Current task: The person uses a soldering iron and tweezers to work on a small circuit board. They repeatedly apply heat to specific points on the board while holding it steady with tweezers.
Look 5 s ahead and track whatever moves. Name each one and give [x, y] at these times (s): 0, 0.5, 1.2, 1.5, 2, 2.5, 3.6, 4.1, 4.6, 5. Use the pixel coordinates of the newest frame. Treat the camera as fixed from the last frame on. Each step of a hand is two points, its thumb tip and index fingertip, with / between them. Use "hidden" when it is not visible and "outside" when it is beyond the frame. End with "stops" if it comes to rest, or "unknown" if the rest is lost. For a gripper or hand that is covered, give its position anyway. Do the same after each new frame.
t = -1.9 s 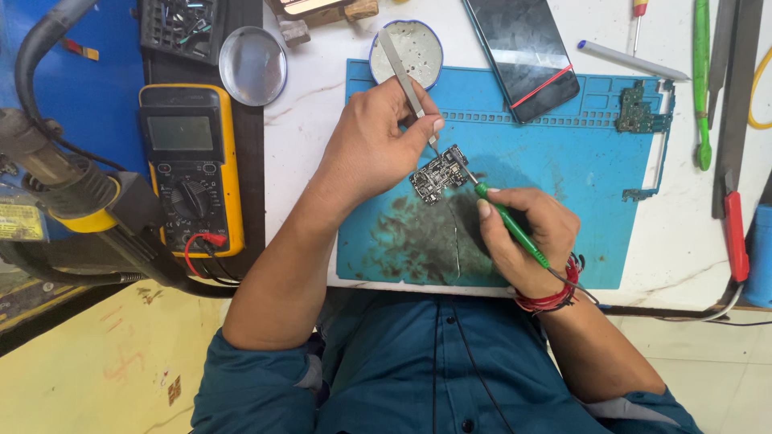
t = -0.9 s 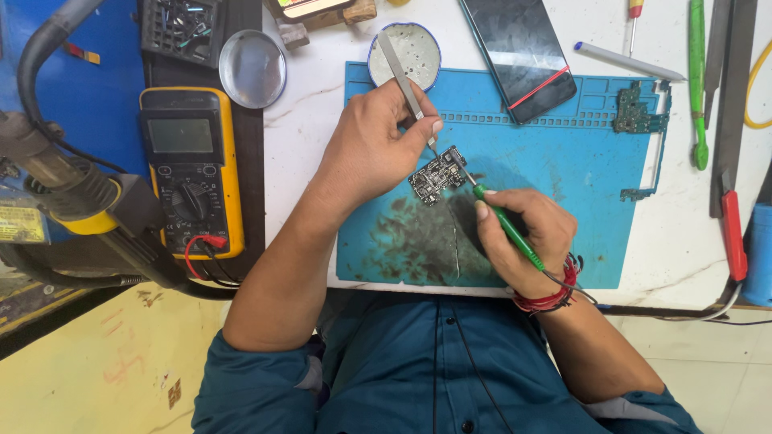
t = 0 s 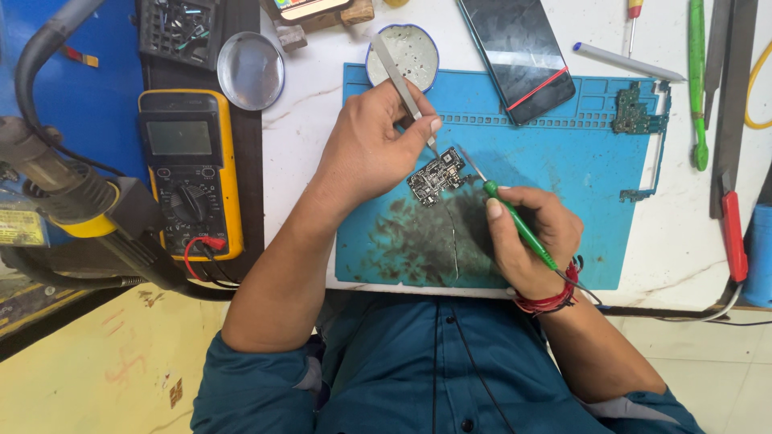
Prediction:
green soldering iron: [513, 215] [504, 221] [501, 223] stops
right hand: [496, 201]/[505, 192] [484, 204]/[491, 199] [481, 206]/[488, 201] stops

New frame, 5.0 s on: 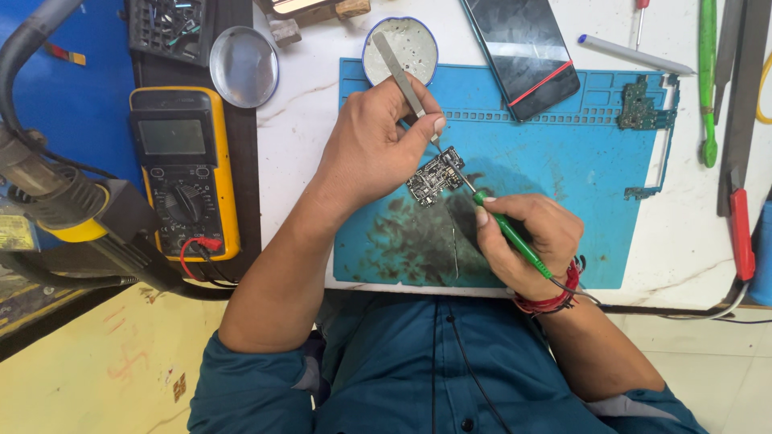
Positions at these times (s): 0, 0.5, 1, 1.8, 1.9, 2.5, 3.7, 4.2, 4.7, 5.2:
green soldering iron: [504, 225] [505, 225] [516, 226] [514, 224] [514, 226] [529, 210] [481, 208] [518, 221] [523, 262] [518, 264]
metal tweezers: [407, 89] [407, 89] [404, 87] [416, 95] [415, 96] [414, 95] [351, 209] [370, 222] [387, 231] [398, 238]
small black circuit board: [434, 176] [434, 176] [434, 176] [434, 176] [434, 176] [434, 176] [431, 192] [433, 196] [424, 192] [425, 193]
left hand: [448, 112]/[437, 111] [441, 118]/[433, 117] [443, 112]/[436, 113] [450, 121]/[444, 119] [450, 119]/[446, 118] [449, 118]/[443, 116] [396, 197]/[385, 170] [412, 217]/[404, 194] [427, 223]/[425, 207] [435, 228]/[433, 215]
right hand: [484, 210]/[490, 202] [485, 210]/[491, 202] [498, 205]/[506, 202] [493, 204]/[501, 202] [494, 206]/[503, 204] [509, 203]/[508, 184] [444, 228]/[462, 184] [503, 231]/[522, 186] [506, 254]/[513, 246] [498, 253]/[508, 244]

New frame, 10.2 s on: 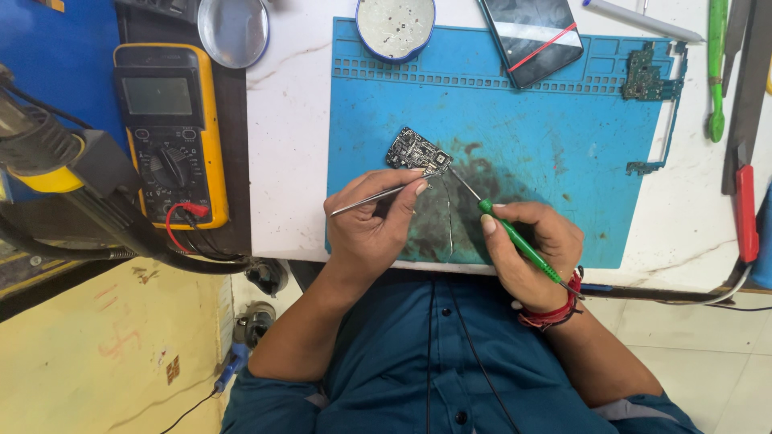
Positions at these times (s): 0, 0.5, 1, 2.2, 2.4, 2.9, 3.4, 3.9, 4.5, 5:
metal tweezers: [384, 193] [383, 193] [384, 193] [391, 202] [391, 204] [390, 205] [394, 206] [398, 209] [394, 206] [392, 205]
left hand: [420, 184]/[419, 171] [421, 184]/[419, 171] [420, 184]/[419, 171] [427, 191]/[426, 175] [424, 190]/[426, 174] [427, 191]/[428, 173] [429, 192]/[431, 176] [428, 196]/[437, 183] [424, 190]/[430, 177] [424, 191]/[429, 175]

